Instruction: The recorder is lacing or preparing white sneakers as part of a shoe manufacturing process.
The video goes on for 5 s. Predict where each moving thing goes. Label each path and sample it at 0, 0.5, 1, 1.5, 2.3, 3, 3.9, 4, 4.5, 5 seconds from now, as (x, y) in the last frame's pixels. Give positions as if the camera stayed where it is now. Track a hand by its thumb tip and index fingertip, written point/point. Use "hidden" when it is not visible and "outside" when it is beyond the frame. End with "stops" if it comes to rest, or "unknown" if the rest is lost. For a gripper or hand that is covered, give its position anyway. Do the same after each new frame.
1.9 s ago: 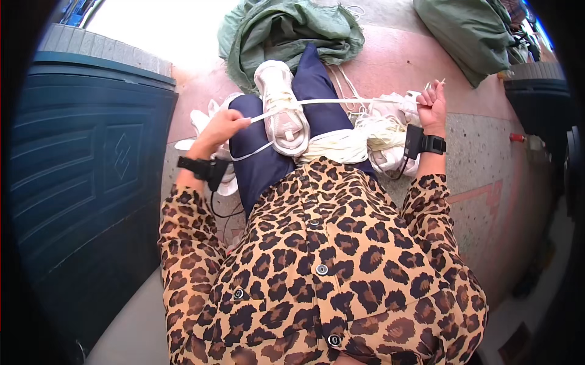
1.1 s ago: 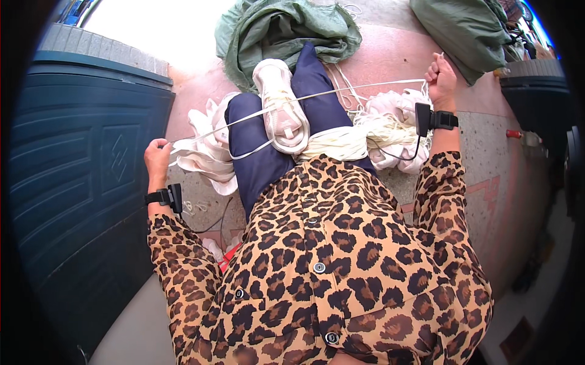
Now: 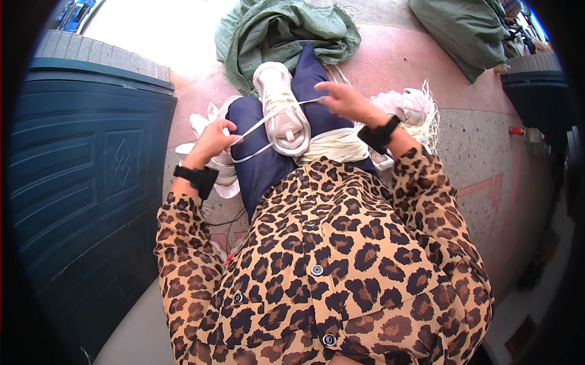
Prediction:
white shoelace: (282, 106) (282, 107) (280, 109) (281, 108) (280, 105) (279, 105) (273, 107) (273, 108) (279, 105) (311, 80)
left hand: (237, 136)/(236, 131) (133, 106)/(145, 108) (140, 99)/(152, 96) (260, 125)/(259, 126) (266, 118)/(263, 121) (259, 110)/(257, 96) (253, 107)/(249, 99) (253, 107)/(249, 99) (249, 105)/(249, 96) (293, 101)/(283, 102)
right hand: (322, 102)/(316, 91) (446, 70)/(444, 59) (307, 118)/(304, 114) (305, 106)/(307, 108) (299, 108)/(305, 109) (301, 110)/(300, 108) (278, 120)/(277, 125) (277, 119)/(271, 119) (304, 91)/(299, 97) (379, 32)/(361, 37)

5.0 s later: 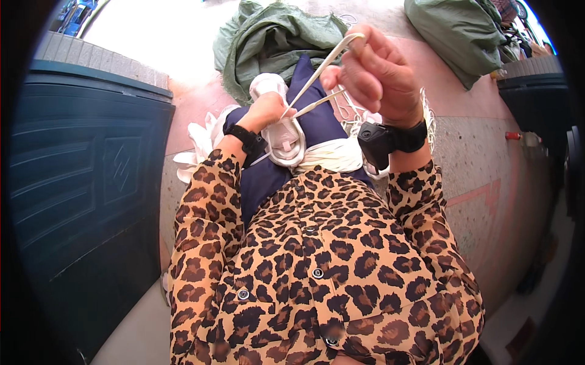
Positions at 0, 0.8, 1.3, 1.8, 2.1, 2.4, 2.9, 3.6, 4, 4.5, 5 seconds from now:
white shoelace: (306, 91) (292, 63) (286, 99) (276, 115) (277, 118) (274, 118) (273, 119) (275, 116) (274, 117) (273, 122) (259, 125)
stack of white sneaker uppers: (200, 146) (200, 146) (200, 146) (200, 146) (200, 146) (200, 146) (200, 146) (200, 146) (200, 146) (200, 146) (187, 163)
left hand: (290, 112)/(280, 112) (291, 101)/(292, 99) (292, 121)/(298, 119) (143, 119)/(153, 118) (203, 121)/(208, 121) (255, 139)/(258, 140) (257, 136)/(255, 140) (257, 134)/(254, 132) (260, 119)/(260, 107) (257, 124)/(257, 116) (221, 129)/(218, 124)
right hand: (371, 45)/(353, 50) (332, 1)/(347, 21) (297, 2)/(283, 20) (346, 65)/(343, 69) (306, 120)/(307, 122) (300, 123)/(300, 122) (299, 122)/(305, 121) (303, 121)/(308, 119) (300, 126)/(300, 123) (276, 147)/(277, 143) (288, 139)/(287, 136)

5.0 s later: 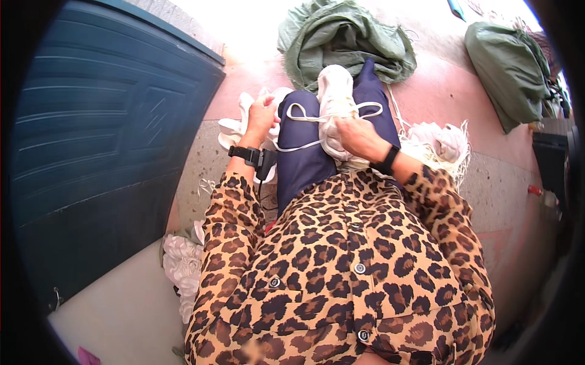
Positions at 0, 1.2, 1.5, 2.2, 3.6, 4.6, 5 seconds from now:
white sneaker upper: (338, 111) (339, 99) (339, 99) (339, 99) (354, 100) hidden hidden
white sneaker upper: hidden (261, 133) (267, 125) (274, 145) (331, 113) (324, 105) (325, 103)
stack of white sneaker uppers: (247, 126) (235, 173) (230, 175) (239, 164) (252, 163) stops
left hand: (278, 105)/(275, 99) (246, 173)/(235, 168) (259, 182)/(241, 175) (220, 165)/(217, 161) (292, 122)/(280, 113) (316, 148)/(315, 133) (316, 148)/(317, 136)
right hand: (344, 132)/(344, 129) (273, 123)/(285, 138) (253, 117)/(264, 133) (257, 150)/(270, 159) (362, 94)/(346, 91) (341, 126)/(334, 134) (349, 128)/(339, 135)

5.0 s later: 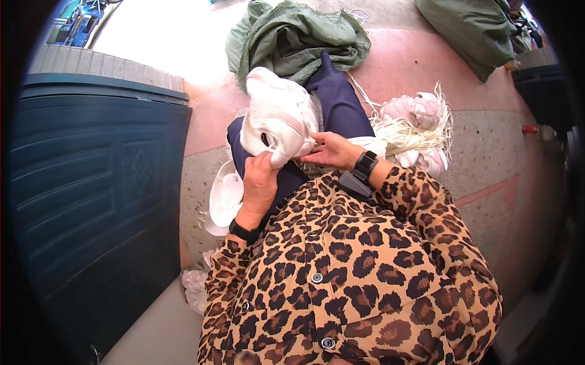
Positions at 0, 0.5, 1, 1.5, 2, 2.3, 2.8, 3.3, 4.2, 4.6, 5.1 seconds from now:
white sneaker upper: (277, 117) (283, 116) (294, 122) stops
white shoelace: hidden hidden hidden hidden hidden hidden hidden hidden (315, 86) (348, 128) (316, 147)
left hand: (278, 165)/(274, 154) (281, 168)/(281, 154) (300, 167)/(303, 157) (284, 143)/(273, 140) (289, 150)/(281, 145) (289, 149)/(282, 137) (292, 148)/(286, 138) (304, 150)/(306, 145) (318, 126)/(314, 114) (305, 135)/(312, 138) (311, 131)/(311, 130)
right hand: (311, 133)/(305, 141) (294, 100)/(285, 94) (318, 124)/(322, 109) (311, 135)/(314, 125) (314, 136)/(316, 130) (315, 136)/(315, 132) (341, 126)/(340, 122) (350, 138)/(347, 138) (332, 84)/(330, 82) (308, 143)/(311, 146) (305, 117)/(301, 123)

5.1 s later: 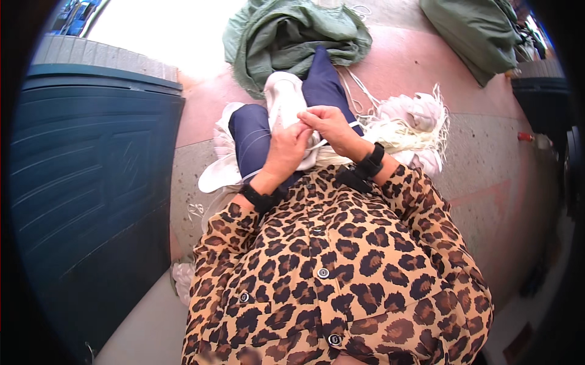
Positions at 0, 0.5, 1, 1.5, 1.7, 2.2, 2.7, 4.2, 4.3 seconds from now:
white shoelace: (313, 145) (300, 130) (299, 128) (292, 109) (290, 109) (288, 103) (285, 105) stops
left hand: (308, 129)/(308, 127) (285, 107)/(277, 103) (289, 107)/(279, 104) (287, 107)/(277, 103) (286, 108)/(278, 103) (283, 103)/(281, 101) (107, 186)/(109, 188) (269, 111)/(266, 111) (269, 110)/(266, 111)
right hand: (302, 114)/(298, 120) (304, 102)/(302, 102) (300, 103)/(301, 103) (293, 102)/(293, 106) (295, 101)/(292, 101) (291, 101)/(291, 92) (395, 89)/(389, 86) (301, 107)/(303, 107) (301, 107)/(303, 107)

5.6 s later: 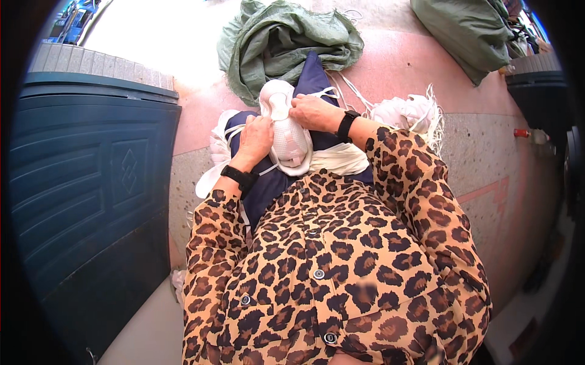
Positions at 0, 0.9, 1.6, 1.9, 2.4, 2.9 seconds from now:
white shoelace: (281, 119) (280, 117) (282, 113) (280, 116) (288, 114) (290, 111)
left hand: (268, 129)/(270, 122) (272, 124)/(272, 118) (272, 127)/(273, 119) (272, 124)/(272, 118) (289, 138)/(290, 130) (293, 116)/(293, 116)
right hand: (299, 119)/(299, 115) (300, 122)/(302, 119) (283, 157)/(275, 157) (279, 127)/(284, 122) (302, 135)/(308, 133) (301, 109)/(290, 109)

